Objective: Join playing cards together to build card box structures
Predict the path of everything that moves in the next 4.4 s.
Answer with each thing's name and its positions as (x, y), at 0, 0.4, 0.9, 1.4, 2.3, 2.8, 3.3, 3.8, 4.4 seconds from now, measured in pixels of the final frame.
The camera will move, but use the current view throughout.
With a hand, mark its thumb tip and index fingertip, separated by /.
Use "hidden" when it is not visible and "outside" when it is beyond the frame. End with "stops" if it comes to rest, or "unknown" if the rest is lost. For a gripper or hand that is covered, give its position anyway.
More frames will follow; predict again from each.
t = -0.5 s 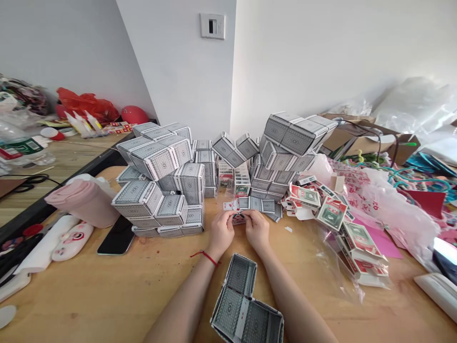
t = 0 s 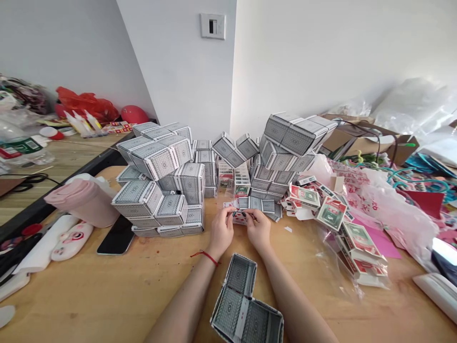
left hand: (230, 216)/(233, 209) (238, 216)/(240, 214) (233, 218)/(240, 215) (232, 215)/(235, 216) (229, 214)/(231, 214) (226, 217)/(234, 211) (234, 214)/(236, 209) (234, 214)/(233, 219) (231, 213)/(231, 218)

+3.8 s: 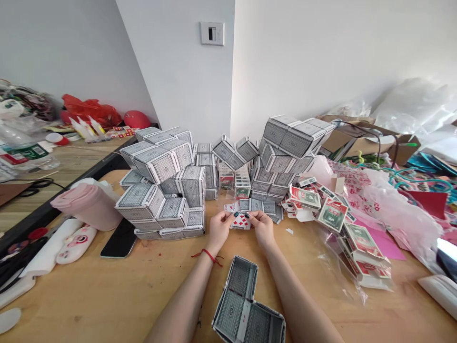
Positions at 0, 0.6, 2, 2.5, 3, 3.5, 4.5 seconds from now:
folded red-suit playing cards with gray backs: (241, 221) (239, 219) (233, 214) (234, 214) (241, 218) (238, 220) (240, 223)
left hand: (235, 216)/(234, 222) (232, 215)/(232, 221) (225, 214)/(226, 218) (228, 216)/(228, 218) (235, 220)/(235, 225) (231, 218)/(233, 212) (234, 219)/(237, 217)
right hand: (248, 214)/(249, 217) (245, 216)/(243, 215) (242, 219)/(238, 218) (240, 220)/(239, 221) (247, 216)/(247, 216) (243, 219)/(240, 215) (246, 219)/(244, 217)

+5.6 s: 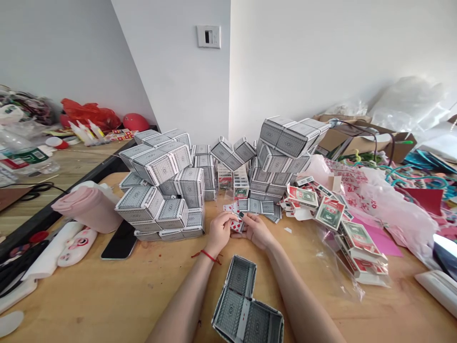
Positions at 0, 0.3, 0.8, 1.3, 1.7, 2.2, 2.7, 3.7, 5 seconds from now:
left hand: (230, 220)/(238, 223) (232, 220)/(238, 223) (236, 219)/(238, 220) (235, 218)/(238, 222) (233, 216)/(237, 218) (233, 217)/(235, 221) (229, 215)/(233, 213) (232, 219)/(234, 221) (230, 217)/(233, 216)
right hand: (243, 217)/(242, 219) (241, 219)/(236, 224) (238, 224)/(232, 226) (236, 223)/(230, 224) (235, 221)/(230, 225) (234, 223)/(229, 227) (239, 218)/(235, 219) (244, 218)/(239, 217) (245, 217)/(242, 217)

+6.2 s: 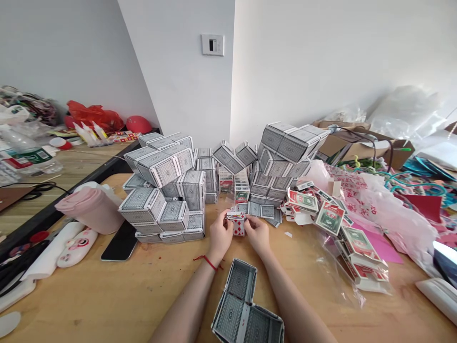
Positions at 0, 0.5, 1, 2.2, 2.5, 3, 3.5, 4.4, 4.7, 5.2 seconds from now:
folded red-suit playing cards with gray backs: (237, 223) (239, 221) (237, 219) (239, 217) (239, 218) (238, 218) (240, 221) (245, 215) (243, 217) (240, 216)
left hand: (229, 221)/(231, 210) (232, 221)/(235, 209) (228, 218)/(228, 213) (240, 229)/(239, 227) (239, 230)/(238, 230) (236, 231)/(235, 231) (237, 234)/(235, 238) (237, 223)/(235, 233) (232, 214)/(236, 227) (239, 223)/(234, 223)
right hand: (245, 221)/(241, 216) (245, 220)/(239, 218) (244, 220)/(239, 219) (247, 218)/(248, 213) (246, 219)/(246, 213) (242, 224)/(243, 216) (243, 222)/(241, 215) (245, 217)/(249, 209) stops

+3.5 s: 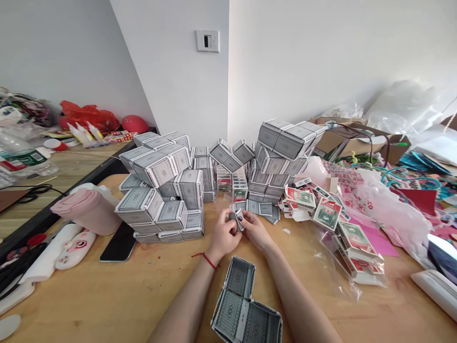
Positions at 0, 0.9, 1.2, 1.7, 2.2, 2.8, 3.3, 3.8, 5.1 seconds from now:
left hand: (236, 232)/(234, 236) (235, 222)/(234, 231) (230, 212)/(234, 226) (238, 222)/(233, 221) (242, 229)/(239, 210) (243, 230)/(241, 211) (236, 225)/(233, 208) (235, 227)/(235, 209) (234, 228)/(236, 210)
right hand: (241, 220)/(239, 213) (243, 216)/(247, 207) (241, 220)/(246, 205) (244, 216)/(245, 206) (247, 222)/(244, 207) (248, 224)/(245, 207) (246, 216)/(239, 216) (245, 215)/(238, 217) (244, 216)/(243, 218)

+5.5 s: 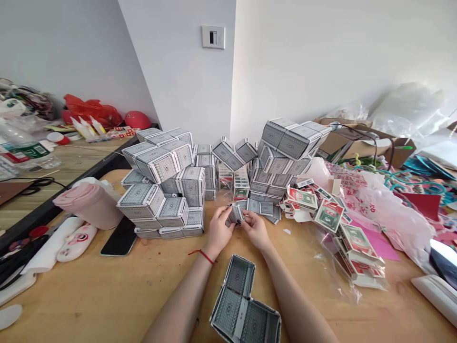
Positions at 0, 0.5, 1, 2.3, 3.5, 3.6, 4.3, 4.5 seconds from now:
folded red-suit playing cards with gray backs: (236, 214) (238, 215) (236, 215) (235, 219) (262, 207) stops
left hand: (232, 224)/(234, 207) (235, 226)/(236, 208) (230, 216)/(232, 215) (231, 217)/(230, 222) (240, 225)/(239, 212) (241, 225)/(240, 212) (241, 224)/(242, 219) (239, 221)/(242, 220)
right hand: (239, 222)/(239, 212) (242, 220)/(241, 215) (233, 228)/(237, 208) (238, 219)/(236, 220) (262, 209)/(266, 204) (257, 210)/(257, 207) (251, 213)/(248, 216) (253, 212)/(247, 214)

